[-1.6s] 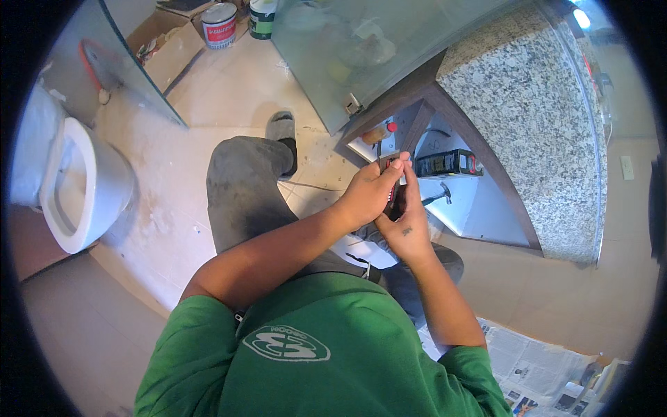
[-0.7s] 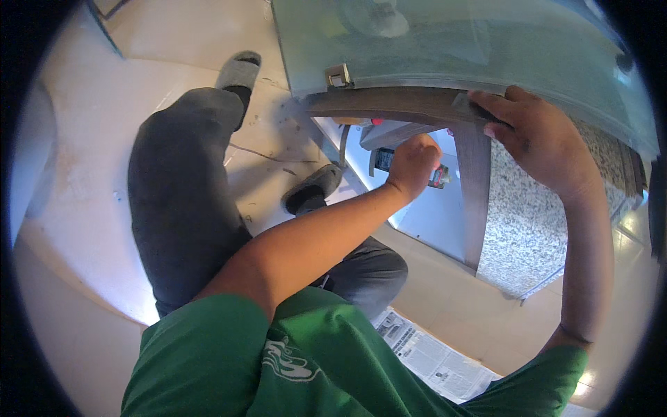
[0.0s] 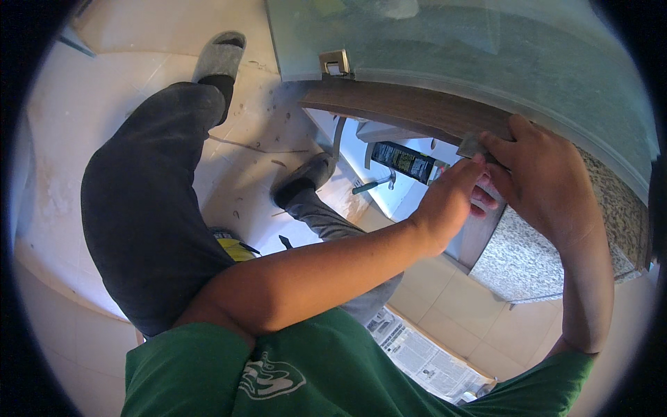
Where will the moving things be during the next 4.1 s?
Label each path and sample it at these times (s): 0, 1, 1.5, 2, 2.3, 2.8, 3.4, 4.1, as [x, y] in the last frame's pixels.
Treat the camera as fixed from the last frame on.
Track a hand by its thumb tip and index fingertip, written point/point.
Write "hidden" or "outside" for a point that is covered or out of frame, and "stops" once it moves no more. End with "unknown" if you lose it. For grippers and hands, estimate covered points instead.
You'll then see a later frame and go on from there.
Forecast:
flat metal scraper blade with dark grip: [479, 149] [483, 150] [470, 142] [467, 139] stops
left hand: [475, 152]/[495, 178] [483, 157]/[496, 177] [466, 144]/[482, 162] [465, 141]/[482, 158] [463, 147]/[481, 159] [461, 145]/[478, 156] [461, 140]/[475, 153] [459, 147]/[478, 158]
right hand: [498, 169]/[496, 140] [499, 170]/[501, 142] [487, 162]/[487, 135] [485, 160]/[484, 133] [485, 161]/[484, 134] [483, 155]/[485, 134] [487, 153]/[488, 138] [482, 163]/[481, 139]

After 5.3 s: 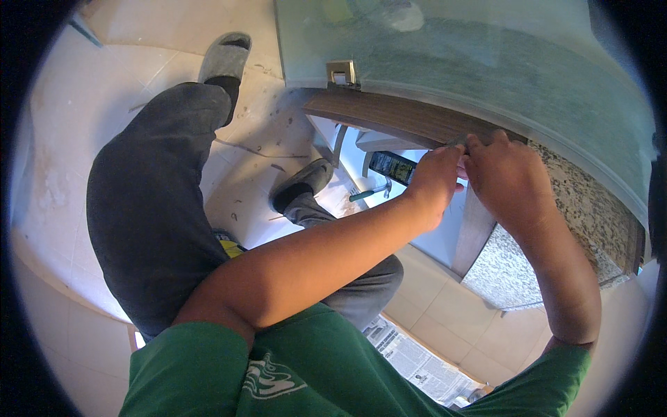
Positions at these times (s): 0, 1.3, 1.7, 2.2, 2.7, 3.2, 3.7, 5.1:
left hand: [458, 146]/[471, 161] [457, 154]/[474, 164] [454, 151]/[469, 161] [458, 161]/[471, 170] [455, 156]/[469, 166] [449, 152]/[464, 163] [451, 144]/[462, 155] [453, 158]/[469, 167]
right hand: [478, 161]/[482, 152] [476, 167]/[482, 150] [480, 163]/[482, 154] [477, 174]/[479, 152] [472, 169]/[474, 147] [470, 165]/[477, 155] [470, 163]/[477, 156] [472, 170]/[475, 150]

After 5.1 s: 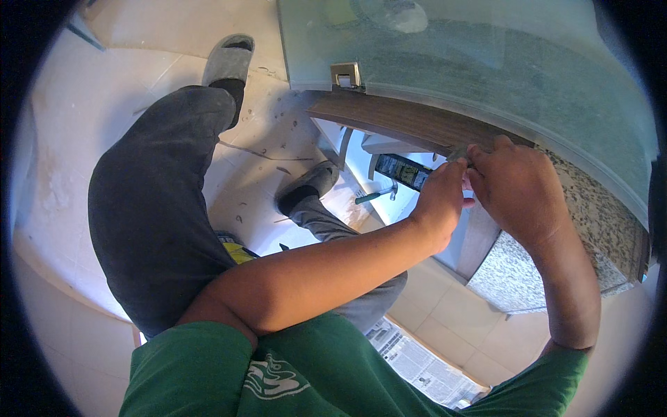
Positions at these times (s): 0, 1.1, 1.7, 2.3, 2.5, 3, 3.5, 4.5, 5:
flat metal scraper blade with dark grip: [463, 155] [464, 156] [458, 152] [456, 152] [456, 151] [458, 144] [429, 248] [395, 245] [394, 243]
left hand: [459, 163]/[475, 172] [461, 164]/[474, 173] [455, 156]/[470, 165] [454, 157]/[469, 165] [453, 153]/[467, 162] [453, 146]/[465, 159] [424, 133]/[423, 124] [436, 159]/[449, 148] [436, 156]/[449, 148]
right hand: [478, 176]/[481, 155] [479, 177]/[480, 154] [473, 169]/[476, 149] [471, 172]/[474, 151] [471, 170]/[474, 148] [468, 167]/[476, 153] [436, 265]/[437, 241] [388, 253]/[400, 234] [388, 252]/[399, 234]

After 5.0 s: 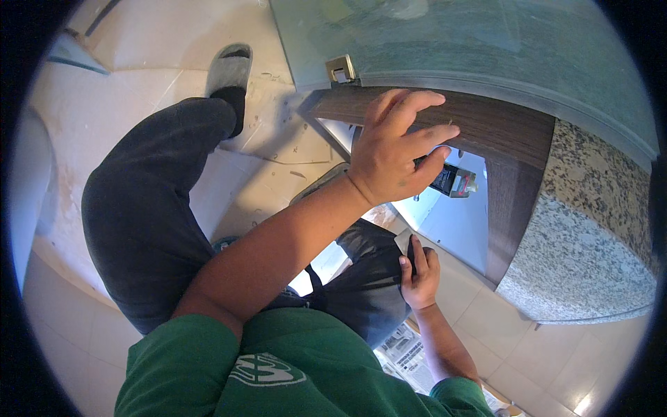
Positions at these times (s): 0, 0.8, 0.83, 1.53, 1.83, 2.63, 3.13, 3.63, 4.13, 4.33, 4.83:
flat metal scraper blade with dark grip: [410, 248] [537, 186] [531, 177] [487, 155] [491, 154] [495, 153] [491, 148] [491, 144] [482, 143] [493, 148] [486, 145]
left hand: [438, 146]/[451, 134] [409, 111]/[401, 118] [415, 119]/[407, 126] [486, 162]/[500, 192] [492, 163]/[505, 189] [498, 162]/[510, 191] [495, 154]/[506, 180] [492, 149]/[504, 177] [485, 149]/[494, 169] [495, 156]/[504, 179] [489, 152]/[496, 175]
right hand: [403, 257]/[415, 237] [556, 235]/[560, 170] [554, 222]/[553, 160] [505, 178]/[500, 149] [509, 178]/[508, 153] [515, 177]/[518, 160] [516, 169]/[521, 157] [511, 164]/[519, 156] [501, 164]/[508, 151] [508, 169]/[515, 157] [502, 168]/[509, 157]

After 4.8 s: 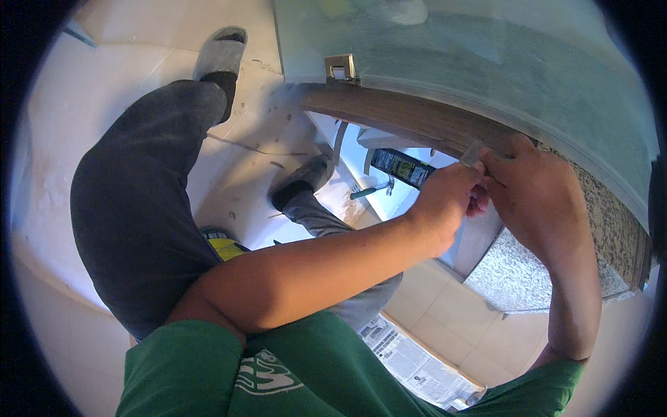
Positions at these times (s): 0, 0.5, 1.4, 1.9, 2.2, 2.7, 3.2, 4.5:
flat metal scraper blade with dark grip: [476, 155] [460, 148] [456, 146] [456, 146] [458, 147] [456, 144] [459, 148] [462, 149]
left hand: [477, 162]/[482, 181] [463, 154]/[473, 175] [457, 147]/[466, 169] [459, 151]/[468, 174] [460, 148]/[468, 173] [456, 146]/[464, 167] [463, 151]/[473, 175] [467, 149]/[476, 174]
right hand: [490, 177]/[495, 167] [478, 168]/[484, 158] [466, 159]/[477, 160] [471, 163]/[478, 159] [475, 171]/[484, 167] [475, 162]/[481, 160] [473, 163]/[480, 163] [479, 164]/[485, 162]

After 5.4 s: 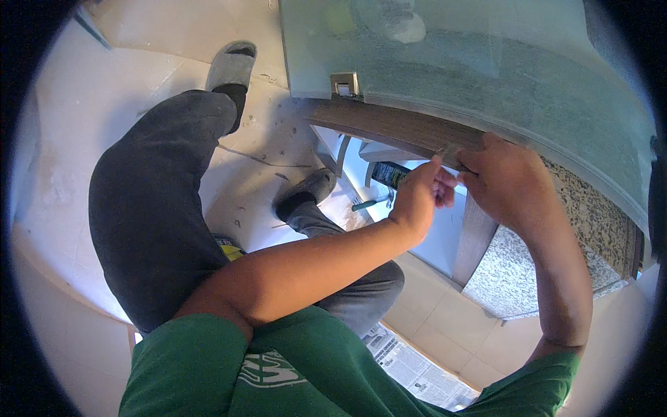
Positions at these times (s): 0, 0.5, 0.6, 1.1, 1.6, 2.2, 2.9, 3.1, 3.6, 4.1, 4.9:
flat metal scraper blade with dark grip: [454, 157] [409, 266] [405, 265] [389, 252] [393, 240] [399, 256] [322, 210] [343, 225] [340, 235] [334, 205] [391, 264]
left hand: [435, 158]/[448, 178] [432, 172]/[447, 157] [425, 168]/[439, 151] [430, 160]/[432, 152] [410, 154]/[431, 138] [63, 223]/[72, 212] [159, 225]/[159, 230] [161, 225]/[161, 230] [166, 222]/[165, 227] [162, 189]/[160, 196] unknown
right hand: [469, 174]/[468, 154] [406, 280]/[411, 257] [397, 278]/[405, 257] [382, 262]/[397, 244] [387, 251]/[404, 234] [391, 262]/[407, 248] [318, 233]/[321, 201] [339, 241]/[345, 211] [336, 249]/[343, 220] [336, 219]/[339, 192] [385, 275]/[403, 254]

